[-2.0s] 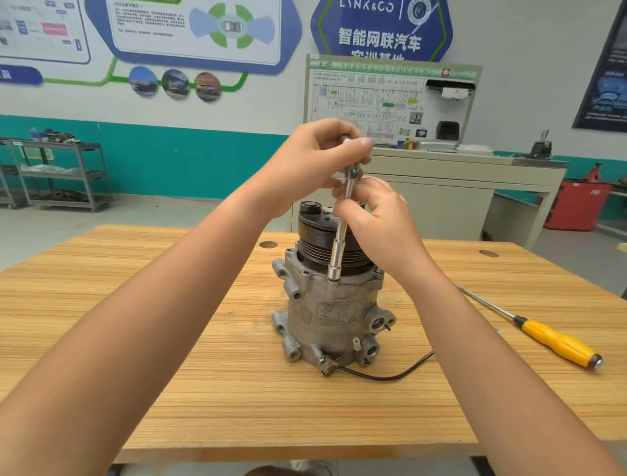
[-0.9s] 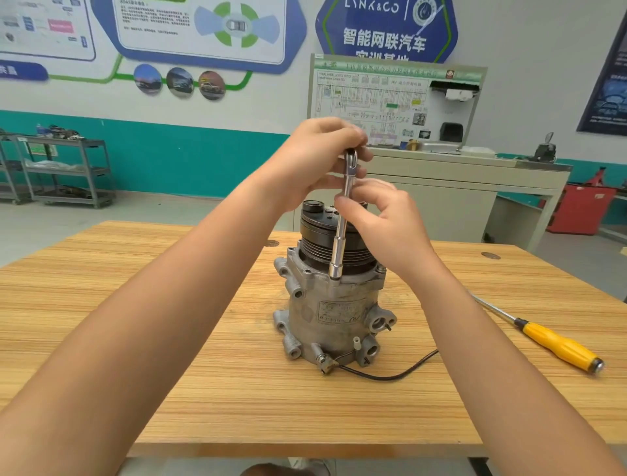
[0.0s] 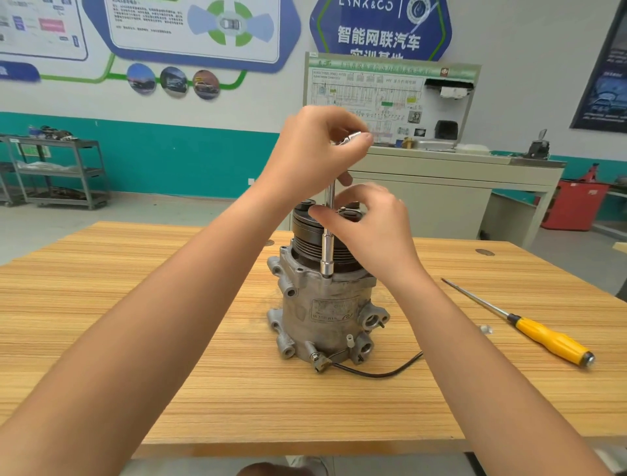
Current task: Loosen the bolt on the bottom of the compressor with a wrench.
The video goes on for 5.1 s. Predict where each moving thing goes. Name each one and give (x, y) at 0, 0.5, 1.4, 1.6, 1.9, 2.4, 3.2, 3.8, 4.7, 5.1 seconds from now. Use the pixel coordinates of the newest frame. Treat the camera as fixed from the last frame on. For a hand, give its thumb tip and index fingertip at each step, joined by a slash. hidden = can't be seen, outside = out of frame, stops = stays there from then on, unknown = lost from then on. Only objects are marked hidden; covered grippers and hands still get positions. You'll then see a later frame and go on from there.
left hand: (366, 135)/(374, 141) (340, 131)/(357, 132) (345, 128)/(359, 132) (340, 133)/(336, 133) (357, 119)/(382, 121) (351, 138)/(360, 140) (340, 182)/(357, 179) (345, 189)/(351, 174) (344, 188)/(357, 183) (342, 188)/(355, 181)
right hand: (312, 197)/(329, 207) (324, 194)/(329, 205) (327, 206)/(329, 225) (319, 206)/(334, 224) (325, 201)/(323, 213) (315, 211)/(316, 227) (325, 201)/(316, 215) (328, 207)/(321, 224) (323, 212)/(318, 223) (327, 214)/(314, 217)

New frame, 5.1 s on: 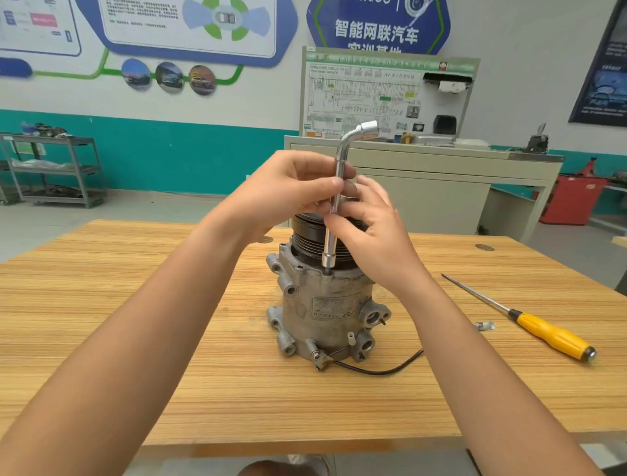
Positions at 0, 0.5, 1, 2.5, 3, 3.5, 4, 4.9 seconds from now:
L-shaped chrome socket wrench: (337, 189) (334, 190) (336, 190) (335, 190) (357, 178) (389, 175) (416, 191) (391, 263)
small dark hex bolt: (327, 272) (327, 272) (327, 272) (327, 272) (329, 262) (263, 212) hidden hidden
left hand: (342, 183)/(356, 176) (340, 176)/(356, 175) (333, 184)/(348, 174) (350, 178)/(340, 174) (331, 261)/(322, 254) (271, 222)/(275, 207) (157, 320)/(161, 308) (320, 284)/(276, 243)
right hand: (327, 210)/(314, 214) (325, 208)/(314, 212) (325, 207)/(308, 207) (311, 200)/(314, 198) (336, 163)/(333, 194) (383, 150)/(368, 173) (404, 175)/(395, 189) (386, 236)/(370, 250)

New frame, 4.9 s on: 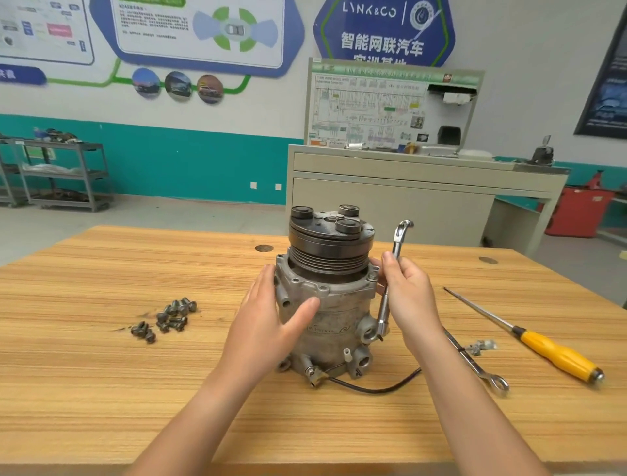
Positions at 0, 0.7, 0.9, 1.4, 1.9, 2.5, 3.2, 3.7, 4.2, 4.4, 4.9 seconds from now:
L-shaped chrome socket wrench: (390, 277) (407, 238) (398, 212) (355, 209) (356, 213) (357, 218) stops
left hand: (316, 298)/(273, 254) (277, 282)/(282, 265) (275, 272)/(275, 255) (370, 132)/(381, 117) (395, 156)/(396, 151) (370, 143)/(384, 139) (374, 142)/(406, 124) (389, 176)/(398, 187) (377, 185)/(377, 194) (364, 200)/(374, 194) (366, 194)/(379, 190)
right hand: (385, 249)/(368, 263) (396, 219)/(388, 248) (386, 196)/(378, 222) (339, 193)/(353, 230) (333, 208)/(353, 222) (335, 220)/(349, 232) (351, 218)/(352, 237) (341, 228)/(348, 226) (339, 225)/(352, 241) (344, 226)/(350, 242) (345, 225)/(348, 244)

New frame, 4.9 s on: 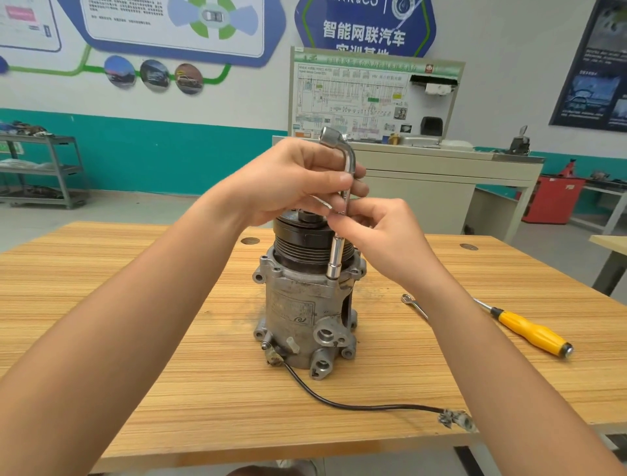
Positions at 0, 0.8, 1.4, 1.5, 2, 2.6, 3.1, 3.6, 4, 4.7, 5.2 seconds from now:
left hand: (349, 182)/(362, 176) (368, 170)/(372, 173) (368, 159)/(380, 142) (367, 160)/(383, 151) (370, 137)/(372, 130) (382, 140)/(408, 126) (356, 133)/(380, 119) (375, 139)/(399, 133) (365, 128)/(378, 128) (362, 128)/(380, 137) (405, 120)/(404, 148)
right hand: (329, 213)/(333, 231) (328, 208)/(338, 224) (328, 211)/(326, 220) (326, 214)/(327, 224) (325, 218)/(323, 222) (327, 194)/(323, 205) (331, 197)/(326, 202) (322, 199)/(322, 209) (325, 209)/(332, 220) (323, 194)/(332, 204) (324, 191)/(334, 209)

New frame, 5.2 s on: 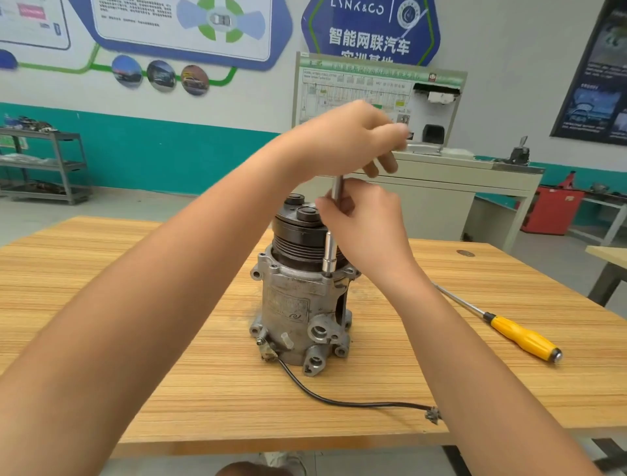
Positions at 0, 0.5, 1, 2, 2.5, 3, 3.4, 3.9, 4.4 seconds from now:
L-shaped chrome socket wrench: (336, 201) (338, 201) (341, 202) (339, 200) (348, 194) (433, 161) (402, 191) (358, 184) (334, 196)
left hand: (400, 125)/(399, 152) (343, 112)/(361, 126) (389, 135)/(387, 140) (354, 134)/(353, 138) (327, 280)/(320, 262) (335, 258)/(340, 257) (342, 260)/(341, 255) (355, 133)/(352, 83) (384, 128)/(378, 127)
right hand: (321, 192)/(330, 209) (328, 201)/(327, 200) (315, 191)/(339, 210) (318, 208)/(329, 204) (325, 209)/(326, 191) (417, 157)/(414, 146) (382, 189)/(387, 184) (333, 184)/(341, 175) (316, 175)/(335, 176)

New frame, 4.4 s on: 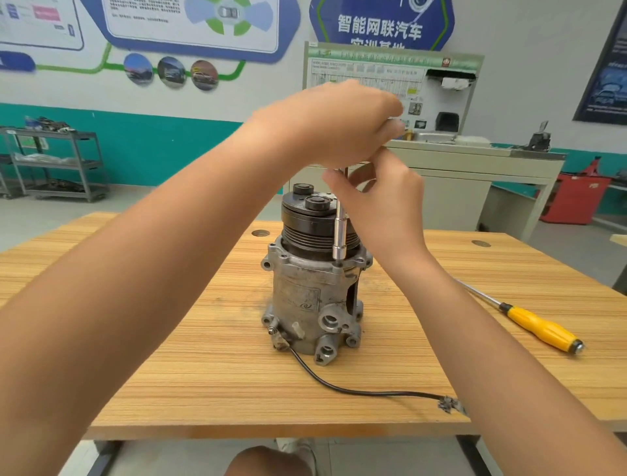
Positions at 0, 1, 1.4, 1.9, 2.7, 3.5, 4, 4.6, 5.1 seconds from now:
L-shaped chrome socket wrench: (343, 184) (349, 186) (351, 187) (348, 184) (393, 165) (482, 306) (465, 323) (468, 327) (468, 327)
left hand: (395, 112)/(388, 112) (375, 127)/(393, 139) (419, 111)/(417, 137) (365, 104)/(366, 122) (337, 239)/(333, 224) (139, 316)/(136, 309) (149, 318)/(143, 306) (358, 279)/(273, 219) (320, 274)/(280, 227)
right hand: (325, 164)/(344, 164) (327, 173)/(331, 187) (328, 178)/(331, 195) (331, 190)/(328, 196) (376, 148)/(380, 155) (486, 303)/(480, 306) (463, 333)/(464, 333) (359, 242)/(360, 229) (359, 279)/(369, 250)

